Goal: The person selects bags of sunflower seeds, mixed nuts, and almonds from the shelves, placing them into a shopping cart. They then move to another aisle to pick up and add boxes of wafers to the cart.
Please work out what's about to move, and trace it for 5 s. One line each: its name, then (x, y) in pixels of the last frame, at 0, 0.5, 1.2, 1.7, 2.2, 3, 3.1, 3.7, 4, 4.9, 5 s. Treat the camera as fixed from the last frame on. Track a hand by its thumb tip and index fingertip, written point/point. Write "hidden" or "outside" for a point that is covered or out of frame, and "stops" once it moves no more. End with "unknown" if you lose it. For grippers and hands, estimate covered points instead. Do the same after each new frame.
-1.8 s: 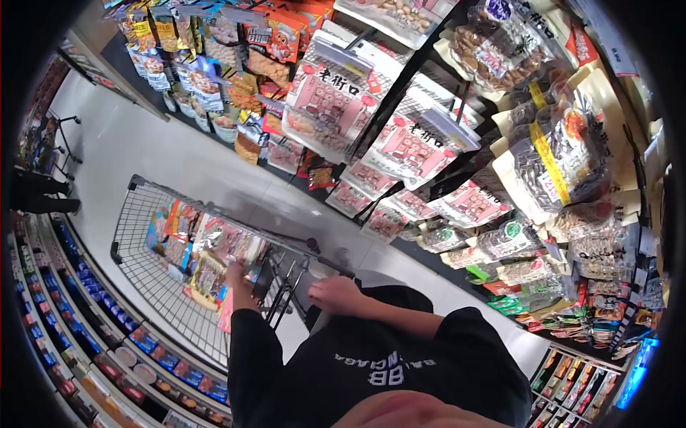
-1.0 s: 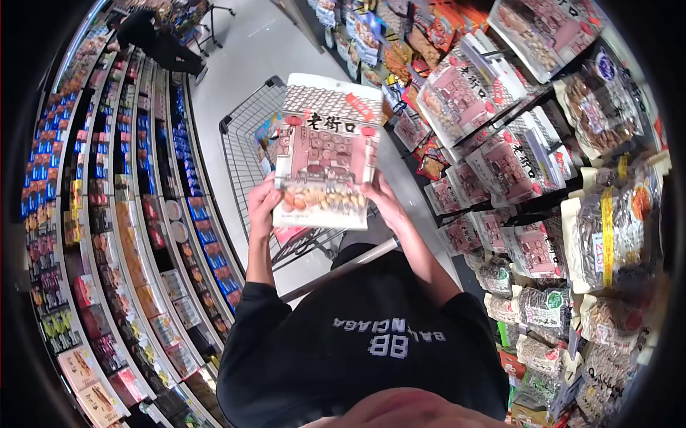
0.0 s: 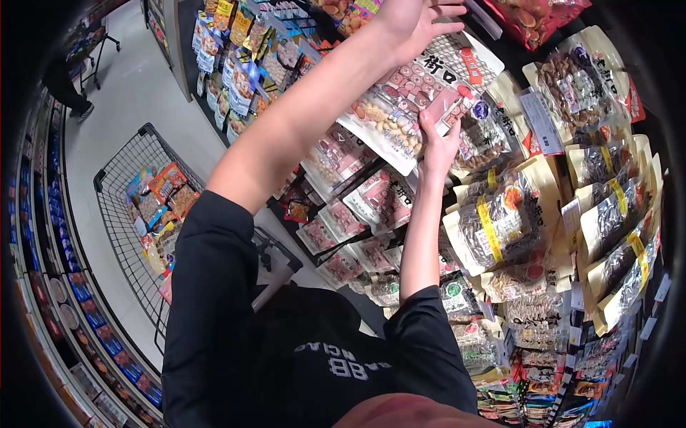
wire shopping cart: (161, 225) (161, 225) (161, 225) (161, 225) (161, 225) (205, 244) (198, 244) (155, 209) (152, 190) (146, 212) (146, 212)
pink and white bag of nuts: (420, 94) (420, 89) (425, 87) (422, 79) (419, 78) stops
cream bag of almonds with purple label: (163, 246) (163, 246) (163, 246) (163, 246) (163, 246) (163, 246) (163, 246) (163, 246) (166, 225) (179, 210) (202, 210)
left hand: outside outside outside outside (289, 125)/(319, 142) (287, 300)/(277, 282) (287, 301)/(276, 279) (160, 244)/(157, 240) (152, 239)/(148, 248) (143, 203)/(140, 205) (172, 194)/(169, 193)
right hand: (425, 111)/(441, 103) (429, 106)/(449, 96) (435, 107)/(448, 102) (426, 99)/(440, 95) (430, 93)/(442, 92) (353, 177)/(363, 162) (287, 231)/(285, 224) (250, 251)/(253, 254) (242, 238)/(244, 241) (199, 236)/(215, 181) (220, 241)/(234, 197)

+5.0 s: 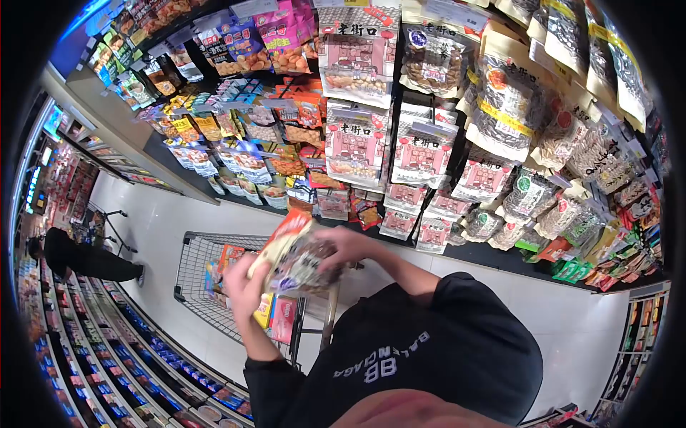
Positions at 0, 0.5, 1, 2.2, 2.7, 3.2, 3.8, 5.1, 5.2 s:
wire shopping cart: (244, 291) (244, 291) (244, 291) (244, 291) (248, 301) (249, 296) (253, 278) (203, 258) (206, 257)
cream bag of almonds with purple label: (295, 260) (450, 104) (439, 81) (426, 66) stops
orange snack bag: (234, 259) (234, 259) (234, 259) (234, 259) (234, 259) (234, 259) (234, 259) (210, 246) (208, 247)
left hand: (267, 264)/(264, 266) (424, 3)/(430, 13) outside (350, 217)/(352, 219) (265, 305)/(266, 310) (300, 320)/(301, 325) (274, 319)/(278, 320) (221, 258)/(217, 265) (216, 258)/(213, 265)
right hand: (322, 273)/(310, 238) (460, 114)/(468, 104) (450, 82)/(461, 77) (426, 113)/(466, 92) (328, 313)/(322, 305) (338, 317)/(332, 307) (328, 311)/(327, 299) (253, 302)/(259, 293) (253, 303)/(258, 294)

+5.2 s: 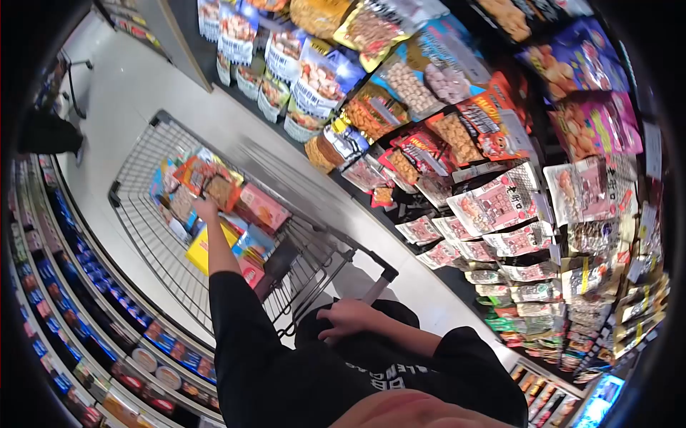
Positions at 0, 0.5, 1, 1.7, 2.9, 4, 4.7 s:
wire shopping cart: (230, 230) (244, 251) (244, 251) (244, 251) (244, 251) (223, 248) (220, 209)
orange snack bag: (209, 182) (283, 217) (474, 221) (478, 160) (477, 148) (476, 130) (476, 130)
left hand: (207, 192)/(199, 198) (232, 246)/(233, 229) (486, 166)/(480, 152) (534, 118)/(520, 112) (526, 116)/(529, 122) (191, 232)/(198, 231) (187, 205)/(191, 202)
right hand: (324, 337)/(323, 318) (385, 273)/(379, 243) (480, 227)/(483, 215) (490, 168)/(490, 161) (491, 153)/(491, 147) (335, 300)/(331, 294) (327, 285)/(327, 281)

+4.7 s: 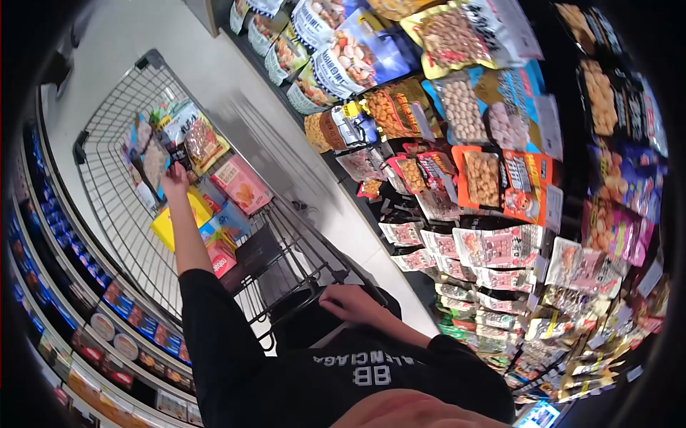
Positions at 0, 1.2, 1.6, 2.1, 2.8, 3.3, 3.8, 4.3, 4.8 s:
wire shopping cart: (209, 198) (236, 282) (236, 282) (236, 282) (236, 282) (236, 282) (206, 266) (174, 217) (185, 216)
blue bag of coated peanuts: (150, 153) (479, 224) (490, 166) (488, 144) (478, 115) stops
blue and white mixed nuts bag: (141, 187) (141, 187) (141, 187) (141, 187) (141, 187) (141, 187) (141, 187) (138, 181) (118, 174)
left hand: (164, 169)/(169, 166) (555, 119)/(530, 116) (600, 144)/(564, 113) (602, 123)/(574, 108) (316, 157)/(334, 156) (215, 269)/(226, 268) (218, 232)/(226, 232) (159, 191)/(148, 202) (117, 213)/(118, 216)
right hand: (325, 305)/(325, 300) (480, 234)/(483, 221) (497, 179)/(498, 166) (498, 158)/(500, 143) (461, 155)/(453, 157) (453, 151)/(452, 144) (332, 330)/(327, 318) (327, 299)/(324, 294) (321, 297)/(318, 288)

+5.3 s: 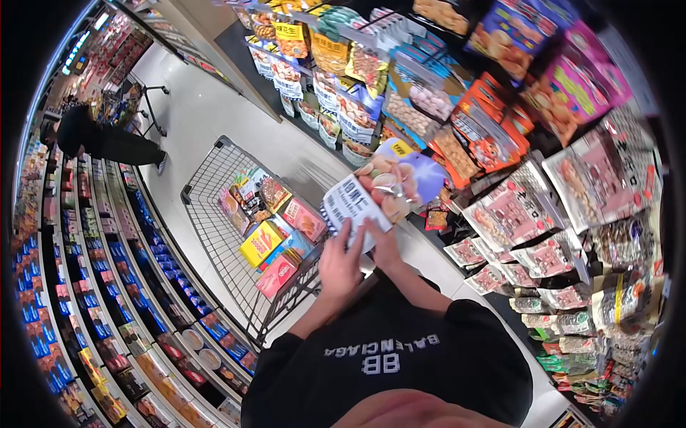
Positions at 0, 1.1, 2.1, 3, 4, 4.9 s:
wire shopping cart: (266, 233) (275, 240) (201, 192) (206, 192) (224, 175) (238, 171)
blue and white mixed nuts bag: (383, 193) (467, 143) outside outside outside outside
black and silver peanut bag: (252, 200) (252, 200) (252, 200) (252, 200) (252, 200) (243, 168)
left hand: (353, 253)/(359, 225) (378, 280)/(384, 271) (307, 233)/(304, 226) (307, 228)/(300, 223) (227, 172)/(226, 174) (253, 179)/(242, 184)
right hand: (362, 222)/(361, 208) (460, 178)/(462, 162) outside outside (296, 210)/(300, 213) (309, 220)/(313, 223)

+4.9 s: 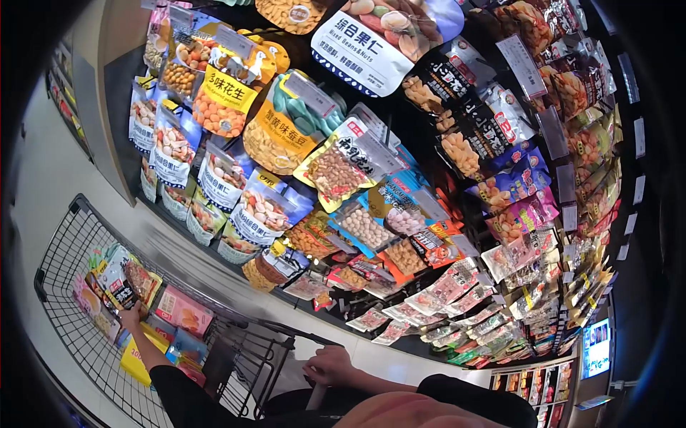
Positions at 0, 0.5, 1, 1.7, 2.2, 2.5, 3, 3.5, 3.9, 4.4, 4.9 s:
wire shopping cart: (155, 321) (150, 329) (150, 360) (150, 360) (150, 360) (150, 360) (150, 360) (150, 360) (150, 360) (148, 359) (143, 320)
black and silver peanut bag: (119, 287) (112, 290) (264, 263) (434, 180) (451, 139) (470, 114) (472, 101) (453, 90) (448, 95) stops
left hand: (137, 303)/(123, 310) (127, 302)/(112, 301) (327, 314)/(292, 274) (474, 214)/(459, 194) (554, 67)/(524, 61) (587, 53)/(531, 37) (582, 42)/(530, 32) (565, 51)/(519, 48) (270, 330)/(255, 316) (136, 346)/(138, 349) (141, 297)/(141, 304)
right hand: (306, 368)/(313, 369) (307, 370)/(311, 370) (319, 320)/(317, 277) (479, 229)/(475, 202) (466, 170)/(464, 160) (480, 134)/(479, 121) (480, 109)/(474, 97) (451, 97)/(450, 88) (442, 169)/(460, 155) (286, 389)/(287, 383) (292, 382)/(296, 382)

